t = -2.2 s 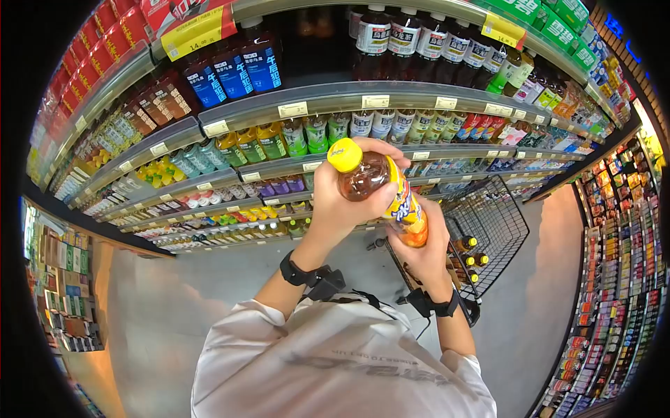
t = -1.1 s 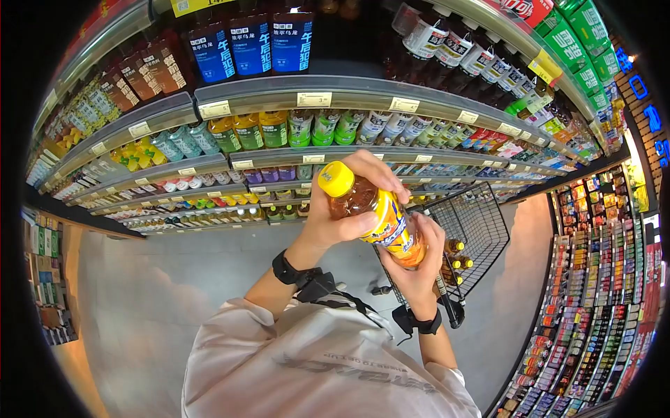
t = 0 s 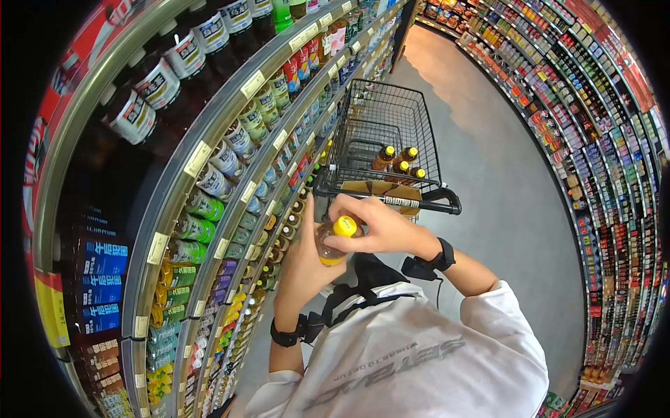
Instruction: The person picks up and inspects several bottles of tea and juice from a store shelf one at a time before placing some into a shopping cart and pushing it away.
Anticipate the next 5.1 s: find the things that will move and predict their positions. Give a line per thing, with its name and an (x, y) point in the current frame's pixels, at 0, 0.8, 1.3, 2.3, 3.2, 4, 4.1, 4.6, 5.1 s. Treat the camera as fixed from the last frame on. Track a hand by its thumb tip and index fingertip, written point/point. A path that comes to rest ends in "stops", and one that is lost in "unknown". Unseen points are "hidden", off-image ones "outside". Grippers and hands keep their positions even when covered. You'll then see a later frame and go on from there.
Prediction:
yellow-capped iced tea bottle: (337, 238) (373, 145) (372, 165) stops
yellow-capped iced tea bottle: hidden hidden hidden hidden hidden (116, 181) (138, 175) (241, 140) (253, 139)
left hand: (343, 256)/(308, 194) (274, 162)/(256, 151) (170, 167)/(162, 161) (90, 130)/(83, 136) (97, 131)/(86, 137) (121, 161)/(74, 188) (130, 159)/(92, 177) (208, 108)/(187, 93) (236, 113)/(200, 88)
right hand: (332, 244)/(336, 225) (372, 140)/(374, 131) (367, 168)/(367, 156) (400, 116)/(396, 119) (374, 110)/(369, 114) (340, 124)/(333, 126) (331, 137)/(316, 130) (333, 151)/(289, 142) (317, 187)/(299, 123)

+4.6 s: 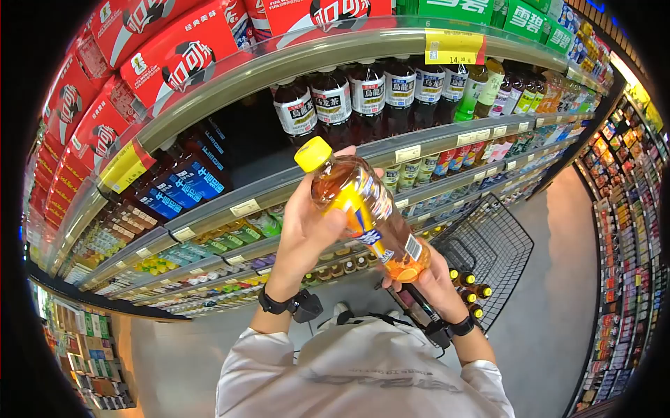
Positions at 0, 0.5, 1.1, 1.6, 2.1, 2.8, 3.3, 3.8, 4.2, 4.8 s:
yellow-capped iced tea bottle: (364, 212) (355, 218) (270, 222) (295, 234) (447, 288) (503, 289) (490, 297) stops
left hand: (351, 213)/(349, 155) (370, 214)/(359, 166) (287, 235)/(281, 179) (325, 252)/(307, 171) (420, 309)/(447, 250) (393, 237)/(395, 220) (364, 220)/(365, 212) (244, 103)/(237, 95) (247, 83)/(241, 82) (243, 75)/(239, 74)
right hand: (417, 278)/(397, 237) (387, 286)/(415, 230) (338, 282)/(367, 230) (343, 273)/(361, 225) (446, 282)/(454, 279) (505, 285)/(512, 284) (490, 293)/(497, 288) (497, 278)/(501, 272) (424, 325)/(432, 306) (426, 321)/(434, 311)

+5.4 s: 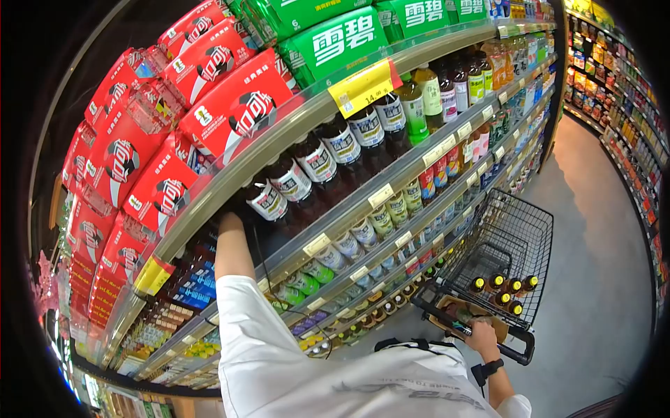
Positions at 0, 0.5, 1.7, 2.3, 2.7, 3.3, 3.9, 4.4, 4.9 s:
yellow-capped iced tea bottle: hidden hidden (339, 252) (354, 274) (350, 281) (408, 300) (492, 263) (473, 269) (473, 269)
left hand: (230, 175)/(225, 173) (228, 188)/(222, 183) (315, 275)/(294, 249) (302, 296)/(293, 261) (290, 295)/(285, 251) (402, 314)/(406, 280) (463, 293)/(469, 269) (419, 289)/(420, 284) (404, 314)/(404, 308)
right hand: (466, 336)/(470, 326) (464, 334)/(468, 326) (398, 302)/(392, 287) (343, 328)/(342, 289) (332, 324)/(333, 287) (406, 290)/(417, 288) (473, 259)/(473, 259) (521, 298)/(517, 299) (483, 313)/(479, 311)

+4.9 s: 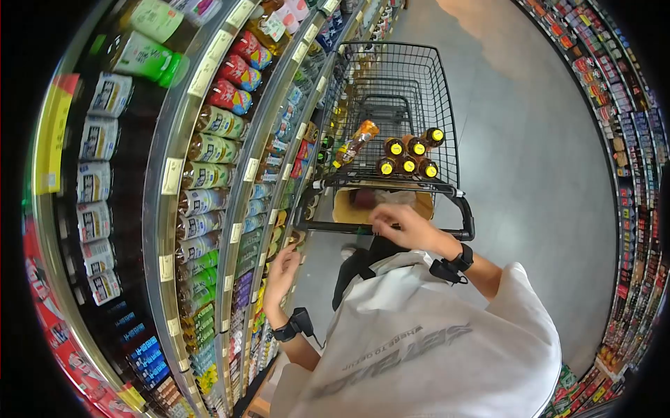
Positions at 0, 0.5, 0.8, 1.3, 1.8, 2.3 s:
pink cloth: (364, 199) (364, 199) (364, 199) (358, 209) (350, 221) (340, 238)
left hand: (297, 257)/(295, 245) (273, 315)/(269, 302) (277, 332)/(273, 321) (286, 339)/(286, 333) (294, 336)/(294, 331) (269, 315)/(268, 304)
right hand: (377, 225)/(372, 223) (353, 256)/(349, 231) (361, 231)/(375, 236) (367, 202)/(369, 197) (358, 203)/(360, 196) (347, 250)/(342, 244)

